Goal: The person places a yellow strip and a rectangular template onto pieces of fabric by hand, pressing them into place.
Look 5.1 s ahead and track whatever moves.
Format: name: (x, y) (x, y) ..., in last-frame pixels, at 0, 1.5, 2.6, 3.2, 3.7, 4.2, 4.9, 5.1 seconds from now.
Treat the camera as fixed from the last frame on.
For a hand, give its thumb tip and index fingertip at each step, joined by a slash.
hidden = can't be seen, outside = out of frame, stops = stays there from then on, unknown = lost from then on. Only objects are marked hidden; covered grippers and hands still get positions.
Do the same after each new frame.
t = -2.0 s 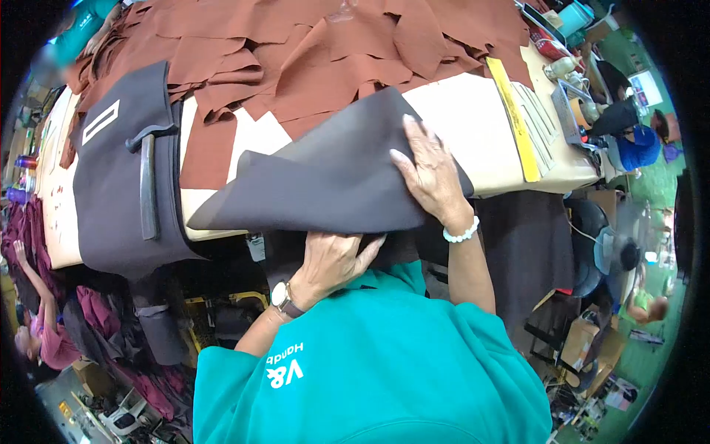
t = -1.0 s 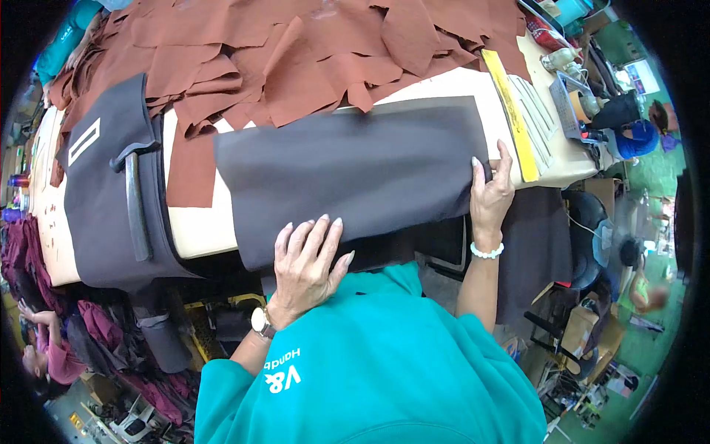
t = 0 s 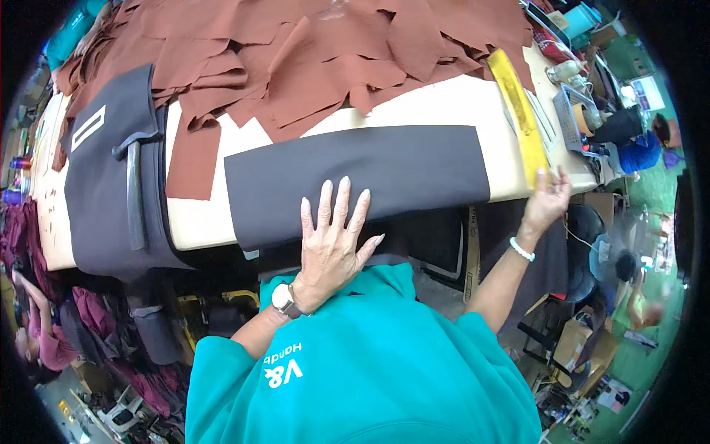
yellow strip: (521, 117) (352, 163) (350, 157) (347, 155) (354, 154) (358, 153) (347, 156) (349, 157)
right hand: (542, 167)/(558, 165) (443, 176)/(447, 163) (440, 172)/(446, 155) (441, 174)/(442, 155) (440, 175)/(443, 157) (440, 174)/(443, 157) (410, 171)/(428, 145) (409, 171)/(430, 148)

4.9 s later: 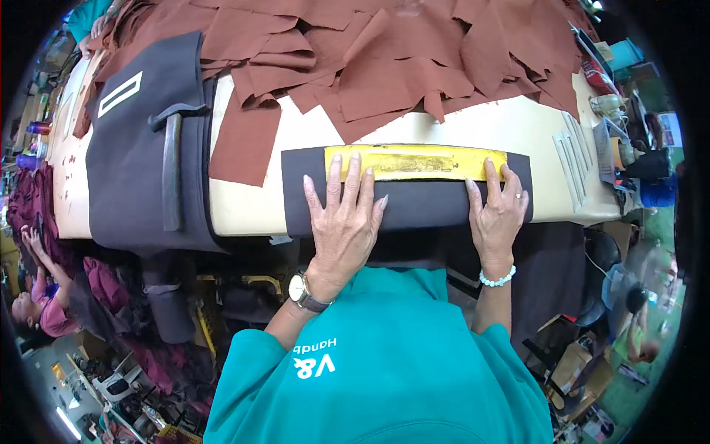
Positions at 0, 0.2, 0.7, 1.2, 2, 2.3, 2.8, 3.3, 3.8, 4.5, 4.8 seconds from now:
white rectangular slotted template: (576, 153) (576, 153) (576, 153) (575, 156) (572, 151) (498, 172) (434, 202) (427, 199) stops
left hand: (379, 204)/(369, 171) (380, 202)/(381, 169) (384, 198)/(391, 169) (384, 198)/(392, 168) (385, 193)/(391, 168) (388, 182)/(392, 168) (354, 174)/(373, 127) (367, 196)/(375, 128) stops
right hand: (470, 184)/(489, 162) (470, 184)/(491, 165) (592, 188)/(592, 182) (586, 178)/(592, 172) (574, 187)/(571, 169) (532, 195)/(539, 177) (492, 192)/(494, 173) (478, 186)/(481, 170) (482, 187)/(489, 171) (481, 194)/(498, 178) (480, 194)/(497, 179)

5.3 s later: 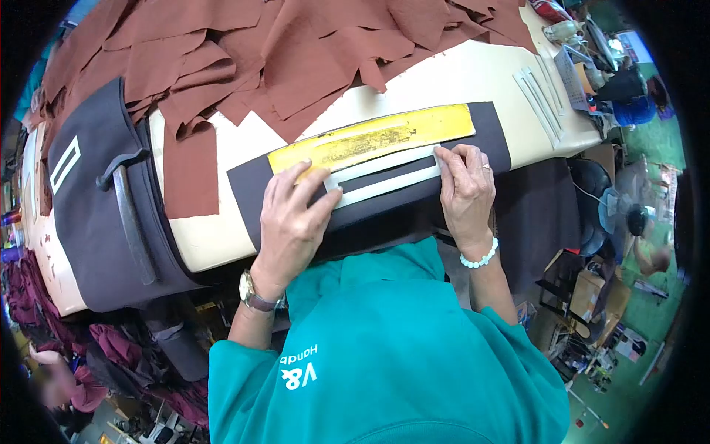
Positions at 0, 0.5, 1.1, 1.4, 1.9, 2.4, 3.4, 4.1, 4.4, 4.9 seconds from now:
dark gray fabric panel: (372, 181) (372, 181) (372, 181) (372, 181) (372, 181) (372, 181) (388, 165) (115, 351) (106, 273) (93, 222)
yellow strip: (372, 134) (372, 134) (372, 134) (372, 134) (372, 134) (369, 133) (502, 74) stops
white rectangular slotted template: (385, 174) (391, 173) (388, 174) (389, 172) (386, 173) (386, 177) (390, 178) (78, 333) (59, 219) (64, 167)
left hand: (327, 207)/(336, 183) (316, 220)/(337, 194) (318, 224)/(339, 198) (328, 227)/(342, 201) (325, 235)/(331, 207) (303, 228)/(285, 201) (280, 223)/(268, 202) (72, 384)/(70, 382) (42, 263)/(35, 254) (51, 203)/(38, 201)
right hand: (443, 164)/(440, 151) (368, 200)/(358, 161) (458, 160)/(466, 130) (373, 216)/(368, 183) (454, 186)/(465, 159) (441, 150)/(450, 117) (494, 141)/(505, 138) (100, 219)/(82, 164) (92, 144)/(92, 101) (97, 101)/(102, 66)

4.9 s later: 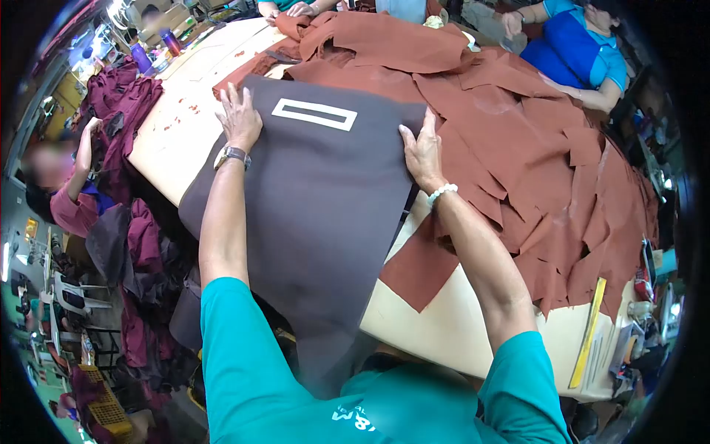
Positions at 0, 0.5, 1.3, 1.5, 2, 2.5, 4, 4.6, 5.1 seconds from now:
dark gray fabric panel: (316, 200) (326, 206) (328, 213) (330, 213) stops
dark gray fabric panel: hidden hidden hidden hidden hidden hidden (523, 429) (577, 420) (613, 365)
hammer: (358, 243) (358, 243) (406, 246) (436, 248) (297, 272) (362, 230) (373, 246) stops
left hand: (255, 108)/(246, 87) (329, 120)/(308, 98) (346, 134)/(321, 107) unknown
right hand: (403, 127)/(427, 106) (409, 140)/(432, 123) (445, 208)/(443, 164) (471, 207)/(481, 160) (332, 215)/(315, 165) (400, 189)/(396, 152) outside unknown

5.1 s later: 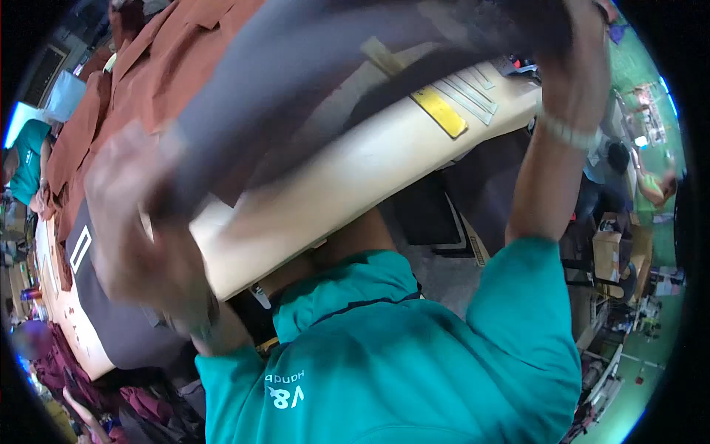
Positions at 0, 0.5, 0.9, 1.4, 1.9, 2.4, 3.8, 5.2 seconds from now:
dark gray fabric panel: (322, 78) (319, 214) (312, 217) (305, 215) (318, 210) (304, 196) (311, 199) (316, 214)
yellow strip: (422, 94) (422, 94) (422, 94) (422, 94) (422, 94) (422, 94) (318, 82) (294, 182)
left hand: (181, 178)/(181, 139) (306, 245)/(272, 209) (315, 248)/(285, 215) (297, 278)/(265, 252) (298, 223)/(263, 192) (285, 235)/(258, 210) (330, 265)/(305, 231) (258, 253)/(238, 234)
right hand: outside (431, 224)/(421, 204) (403, 168)/(408, 149) (395, 157)/(400, 157) (380, 170)/(392, 136) (376, 174)/(379, 161) (349, 112)/(341, 58) (372, 163)/(368, 144)

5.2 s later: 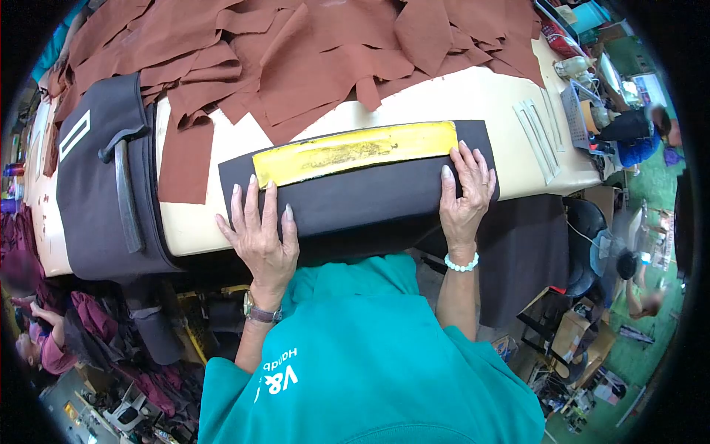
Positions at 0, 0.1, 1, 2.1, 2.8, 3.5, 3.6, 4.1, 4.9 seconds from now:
left hand: (286, 212)/(272, 184) (286, 212)/(272, 184) (284, 213)/(270, 181) (283, 212)/(272, 183) (283, 213)/(276, 183) (293, 207)/(280, 173) (304, 202)/(287, 169) (340, 201)/(330, 162) (339, 196)/(334, 160)
right hand: (445, 170)/(450, 150) (446, 170)/(451, 149) (446, 169)/(452, 148) (447, 170)/(453, 150) (438, 174)/(446, 148) (435, 158)/(447, 136) (429, 154)/(443, 133) (412, 163)/(434, 135) (563, 148)/(564, 146)

